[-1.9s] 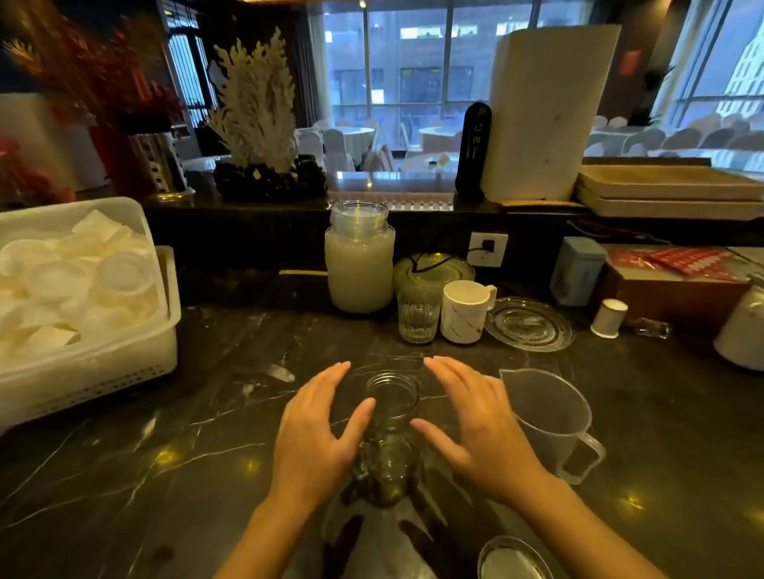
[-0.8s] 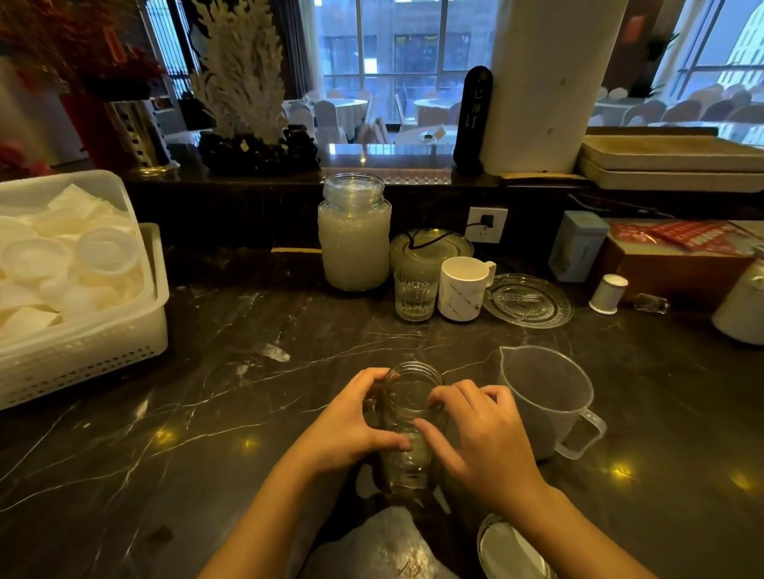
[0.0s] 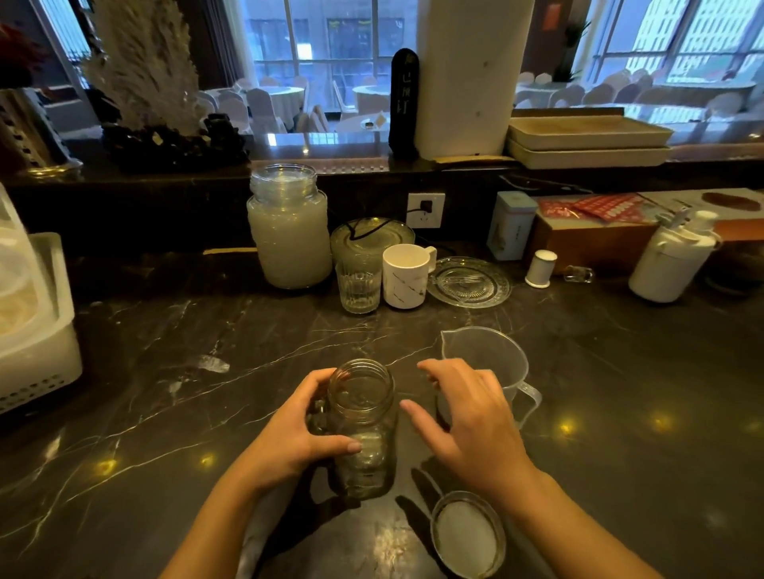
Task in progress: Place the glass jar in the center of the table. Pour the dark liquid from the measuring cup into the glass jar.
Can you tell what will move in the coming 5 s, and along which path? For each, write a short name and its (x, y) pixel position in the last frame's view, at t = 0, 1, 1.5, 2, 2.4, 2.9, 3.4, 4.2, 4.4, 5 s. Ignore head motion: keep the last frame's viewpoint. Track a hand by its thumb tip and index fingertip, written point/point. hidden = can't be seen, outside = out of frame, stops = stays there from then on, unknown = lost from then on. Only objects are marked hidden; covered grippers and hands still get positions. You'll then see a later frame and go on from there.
translucent plastic measuring cup: (485, 370) (480, 378) (505, 387) (465, 342) (425, 328) (402, 326) (384, 332) (366, 337) (365, 342) (356, 346)
left hand: (364, 448)/(356, 375) (363, 453)/(354, 374) (363, 449)/(349, 374) (321, 368)/(326, 396) (328, 371)/(335, 408) (326, 373)/(330, 414) (325, 374)/(331, 412) (324, 374)/(334, 411) (324, 374)/(334, 409) (324, 374)/(328, 414)
right hand: (404, 399)/(413, 367) (524, 381)/(518, 385) (550, 332)/(547, 365) (486, 280)/(490, 307) (428, 270)/(448, 292) (373, 269)/(386, 276) (350, 289)/(369, 287) (326, 304)/(351, 297) (322, 315)/(349, 307) (312, 328)/(344, 317)

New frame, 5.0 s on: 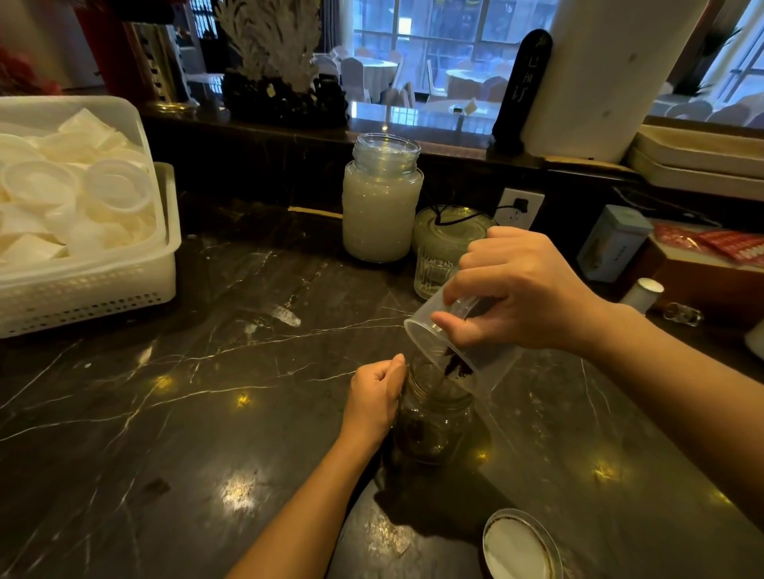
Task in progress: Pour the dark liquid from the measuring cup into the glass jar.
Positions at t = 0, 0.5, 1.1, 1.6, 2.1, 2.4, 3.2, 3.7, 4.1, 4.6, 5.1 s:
translucent plastic measuring cup: (466, 337) (459, 334) (461, 322) (461, 318) (456, 318) (459, 315) (454, 315) (452, 314) (453, 317) (460, 319) (509, 344)
right hand: (426, 307)/(453, 302) (422, 312)/(455, 307) (428, 312)/(457, 309) (429, 318)/(457, 312) (427, 321)/(455, 315) (434, 314)/(461, 308) (428, 332)/(456, 320) (430, 350)/(460, 339) (433, 357)/(457, 342) (439, 356)/(462, 341) (552, 309)/(539, 311)

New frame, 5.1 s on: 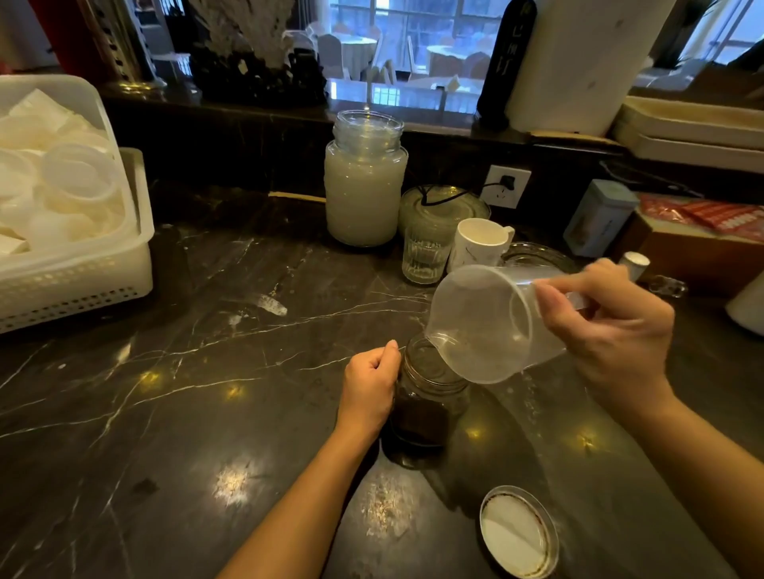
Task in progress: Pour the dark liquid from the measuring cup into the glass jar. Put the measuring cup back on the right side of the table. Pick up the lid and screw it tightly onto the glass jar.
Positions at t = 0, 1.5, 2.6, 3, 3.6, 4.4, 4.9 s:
translucent plastic measuring cup: (501, 322) (551, 398) stops
gold metal jar lid: (518, 532) (518, 532) (527, 441) (513, 371) (446, 355) stops
right hand: (545, 284)/(531, 287) (601, 437)/(612, 428) (508, 488)/(498, 392) (486, 413)/(523, 379) (422, 384)/(425, 325) (438, 387)/(408, 327) (444, 389)/(403, 328)

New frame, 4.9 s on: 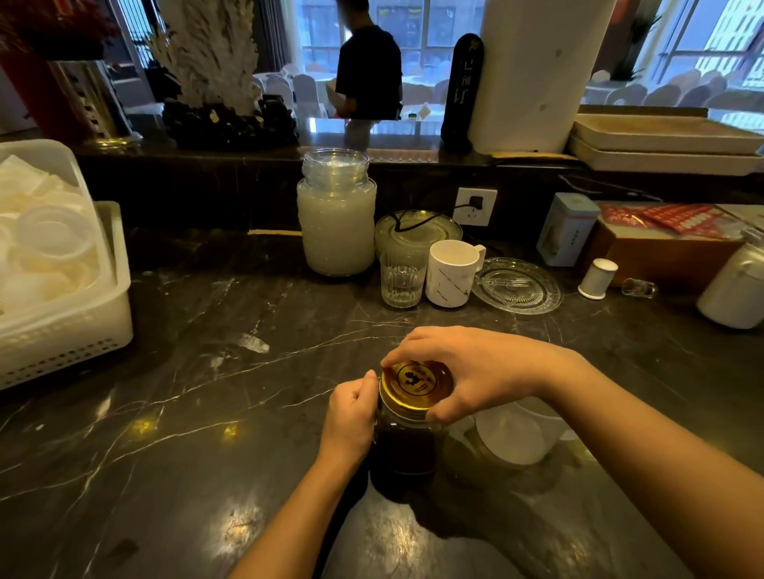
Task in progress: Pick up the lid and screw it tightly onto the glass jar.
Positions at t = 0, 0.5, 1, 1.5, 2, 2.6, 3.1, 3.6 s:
right hand: (421, 415)/(376, 357) (403, 417)/(385, 345) (395, 418)/(378, 344) (391, 412)/(386, 342) (403, 425)/(372, 355) (386, 418)/(384, 367) (390, 431)/(385, 376) (385, 419)/(390, 370)

